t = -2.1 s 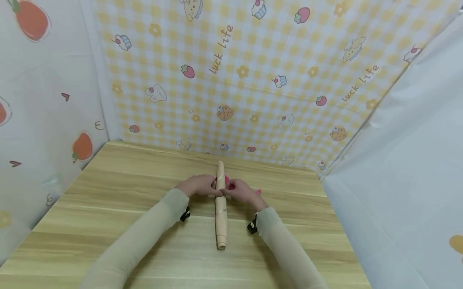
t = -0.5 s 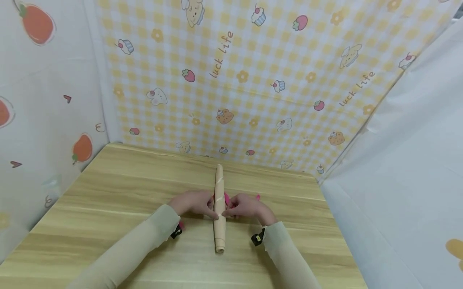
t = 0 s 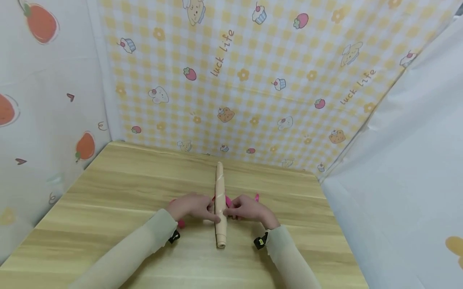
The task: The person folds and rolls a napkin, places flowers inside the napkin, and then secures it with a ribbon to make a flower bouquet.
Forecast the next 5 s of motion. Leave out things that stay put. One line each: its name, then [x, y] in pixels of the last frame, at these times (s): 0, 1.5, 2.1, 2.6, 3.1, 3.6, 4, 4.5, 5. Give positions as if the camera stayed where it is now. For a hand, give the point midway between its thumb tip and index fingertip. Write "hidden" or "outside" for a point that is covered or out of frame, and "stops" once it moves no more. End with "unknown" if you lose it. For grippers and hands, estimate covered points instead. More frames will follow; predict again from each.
pink satin ribbon: [228, 201] [227, 210] [227, 209] [227, 209] [226, 209] [226, 209] [226, 207] [226, 207] [214, 206]
left hand: [209, 220] [206, 211] [198, 207] [195, 208] [197, 210] [195, 211] [195, 212] [193, 208] [173, 197]
right hand: [225, 217] [233, 217] [245, 217] [236, 219] [229, 217] [230, 218] [232, 214] [234, 207] [254, 213]

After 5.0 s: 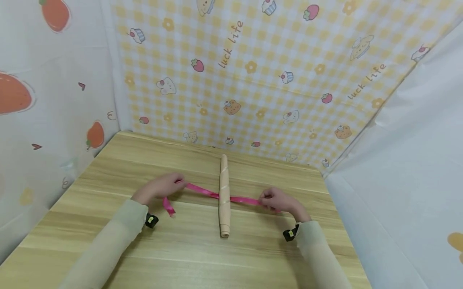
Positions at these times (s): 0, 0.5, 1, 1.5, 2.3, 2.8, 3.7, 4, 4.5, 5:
pink satin ribbon: [219, 197] [219, 196] [220, 196] [220, 196] [220, 197] [220, 192] [224, 189] stops
left hand: [179, 187] [168, 181] [153, 178] [139, 180] [195, 151] [231, 153] [205, 161] [191, 162] [186, 169] [200, 161]
right hand: [257, 205] [270, 208] [282, 210] [286, 206] [250, 171] [223, 165] [248, 160] [265, 174] [274, 186] [265, 182]

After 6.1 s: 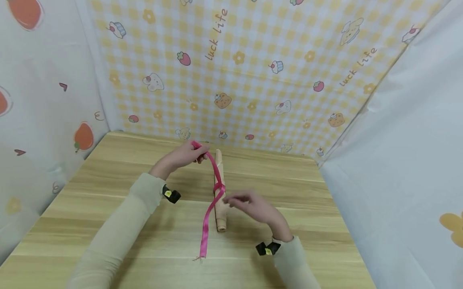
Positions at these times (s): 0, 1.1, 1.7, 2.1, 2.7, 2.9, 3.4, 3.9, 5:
right hand: [222, 204] [215, 191] [217, 190] [214, 190] [214, 185] [214, 186] [217, 188] [223, 188] [218, 185]

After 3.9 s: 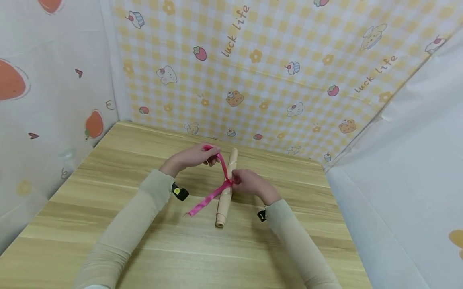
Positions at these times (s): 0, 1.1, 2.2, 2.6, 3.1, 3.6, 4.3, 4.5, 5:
left hand: [216, 156] [215, 158] [215, 159] [213, 159] [210, 158] [203, 160] [193, 164] [189, 166] [175, 173]
right hand: [231, 186] [226, 183] [230, 181] [228, 181] [239, 190] [251, 179] [263, 182] stops

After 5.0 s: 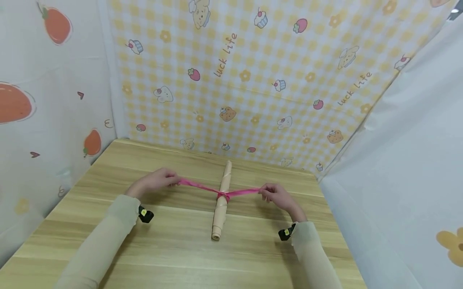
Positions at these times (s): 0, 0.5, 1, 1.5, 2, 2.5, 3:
left hand: [172, 184] [169, 188] [164, 189] [163, 190] [169, 194] [168, 209] [182, 242]
right hand: [258, 193] [260, 199] [263, 205] [265, 207] [264, 206] [254, 224] [238, 235]

